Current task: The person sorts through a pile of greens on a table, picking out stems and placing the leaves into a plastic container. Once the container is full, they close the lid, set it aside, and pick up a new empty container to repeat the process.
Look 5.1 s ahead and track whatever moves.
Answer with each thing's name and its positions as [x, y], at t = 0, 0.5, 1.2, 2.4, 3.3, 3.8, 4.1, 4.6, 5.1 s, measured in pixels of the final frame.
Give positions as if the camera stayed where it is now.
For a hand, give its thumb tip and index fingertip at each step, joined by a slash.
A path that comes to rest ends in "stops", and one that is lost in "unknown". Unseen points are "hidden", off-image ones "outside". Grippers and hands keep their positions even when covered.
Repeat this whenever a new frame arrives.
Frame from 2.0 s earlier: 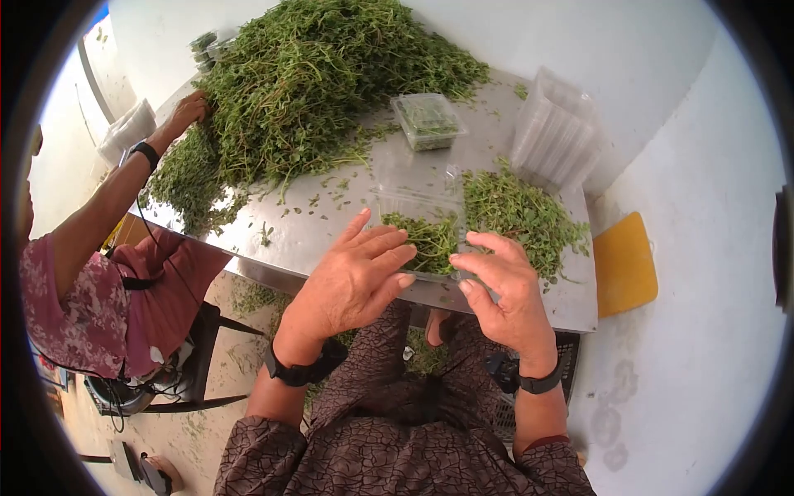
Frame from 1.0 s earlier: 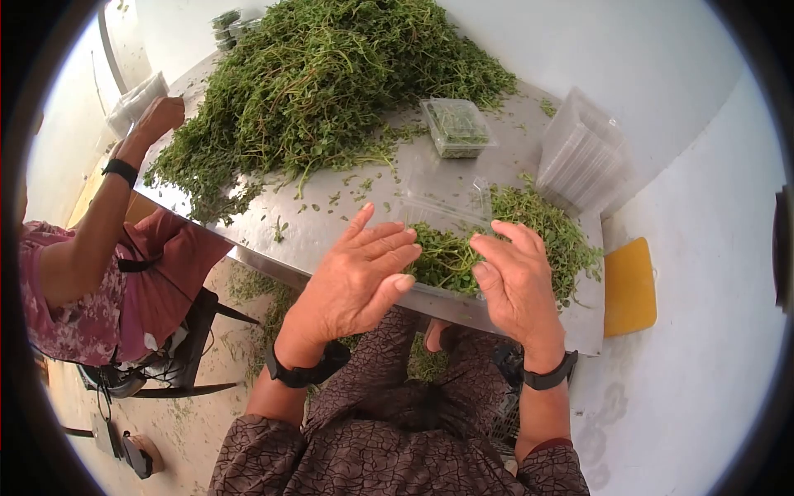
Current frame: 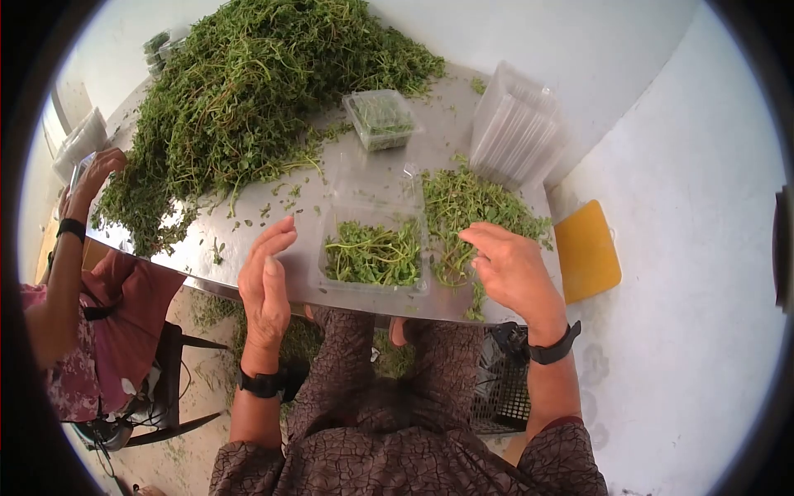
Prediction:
small sprig of leafy greens: hidden [455, 245] [450, 258] [388, 228] hidden hidden hidden hidden hidden
left hand: [270, 256]/[292, 235] [278, 253]/[299, 242] [281, 256]/[297, 247] [280, 257]/[295, 246] [284, 258]/[295, 245] [291, 259]/[299, 248] [292, 257]/[301, 250] [293, 258]/[300, 250] [300, 258]/[302, 252]
right hand: [480, 262]/[468, 236] [473, 249]/[467, 241] [448, 275]/[460, 254] [414, 224]/[406, 205] [502, 227]/[502, 210] [459, 211]/[446, 191] [476, 195]/[475, 195] [485, 218]/[489, 190] [510, 215]/[506, 208]

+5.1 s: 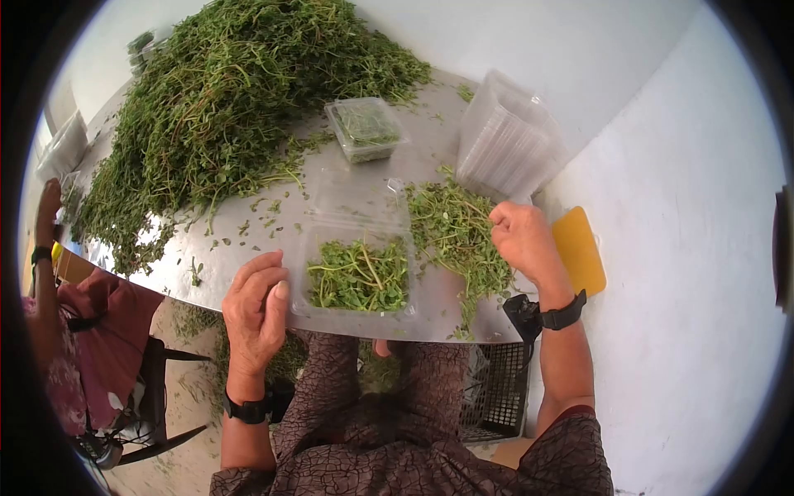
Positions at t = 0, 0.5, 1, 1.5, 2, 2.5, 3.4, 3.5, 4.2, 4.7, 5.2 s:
small bunch of leafy green stems: hidden hidden [517, 227] [508, 241] [512, 231] [510, 187] [367, 280] stops
small bunch of leafy greens: hidden hidden hidden hidden hidden hidden hidden hidden hidden [505, 213] [493, 233]
right hand: [498, 231]/[494, 224] [483, 250]/[490, 237] [515, 229]/[509, 227] [500, 254]/[502, 235] [513, 238]/[516, 241] [510, 208]/[502, 202] [503, 256]/[508, 238] [506, 264]/[511, 247] [503, 228]/[508, 211] [508, 224]/[508, 215] [489, 240]/[496, 228]

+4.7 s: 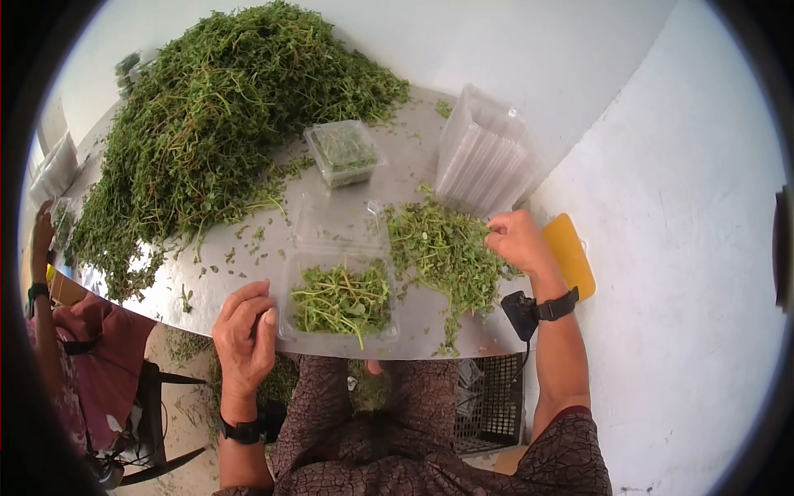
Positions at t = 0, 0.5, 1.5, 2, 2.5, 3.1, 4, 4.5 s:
small bunch of leafy greens: [486, 228] [475, 248] [374, 249] [336, 292] hidden hidden hidden hidden
left hand: [271, 311]/[269, 302] [269, 310]/[267, 302] [271, 310]/[270, 302] [270, 314]/[267, 300] [350, 358]/[348, 312] [336, 324]/[333, 307] [334, 334]/[331, 316] [338, 337]/[333, 320]
right hand: [489, 239]/[488, 230] [471, 256]/[477, 244] [378, 263]/[373, 252] [444, 284]/[444, 269] [386, 363]/[382, 336] [383, 353]/[382, 334] [371, 360]/[371, 334] [362, 367]/[362, 341]

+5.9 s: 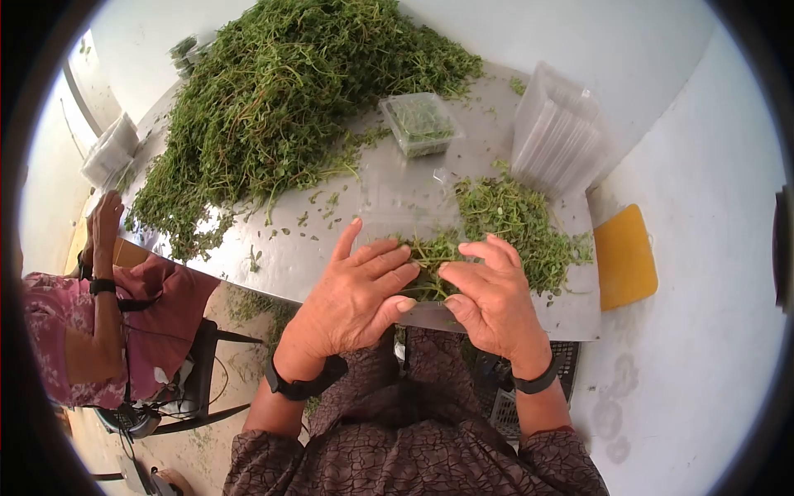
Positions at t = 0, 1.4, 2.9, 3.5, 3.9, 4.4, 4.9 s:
left hand: [416, 301]/[412, 270] [401, 318]/[398, 291] [324, 275]/[350, 252] unknown
right hand: [444, 298]/[448, 274] [446, 317]/[447, 292] [515, 222]/[519, 211] [528, 230]/[528, 232] [503, 240]/[514, 243] [509, 239]/[518, 245] [521, 232]/[530, 239]

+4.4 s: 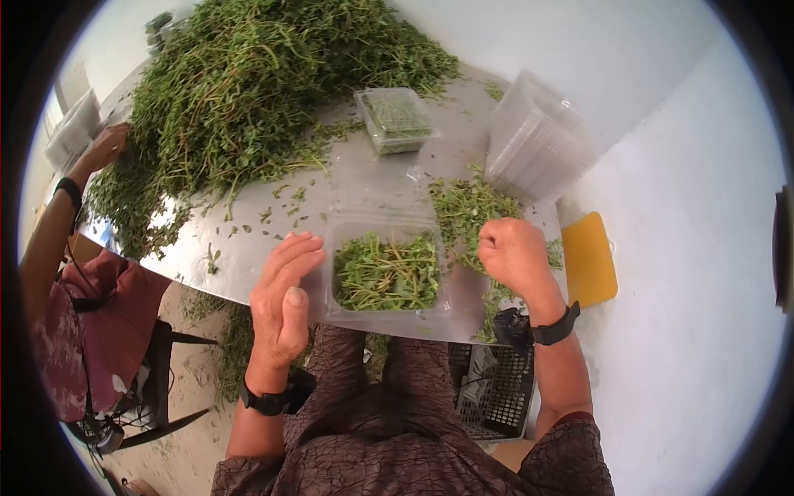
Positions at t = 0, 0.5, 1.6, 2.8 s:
small sprig of leafy greens: [485, 242] [502, 239] [447, 232] hidden
right hand: [484, 244]/[492, 250] [499, 239]/[507, 246] [465, 240]/[465, 235] [548, 265]/[548, 247]

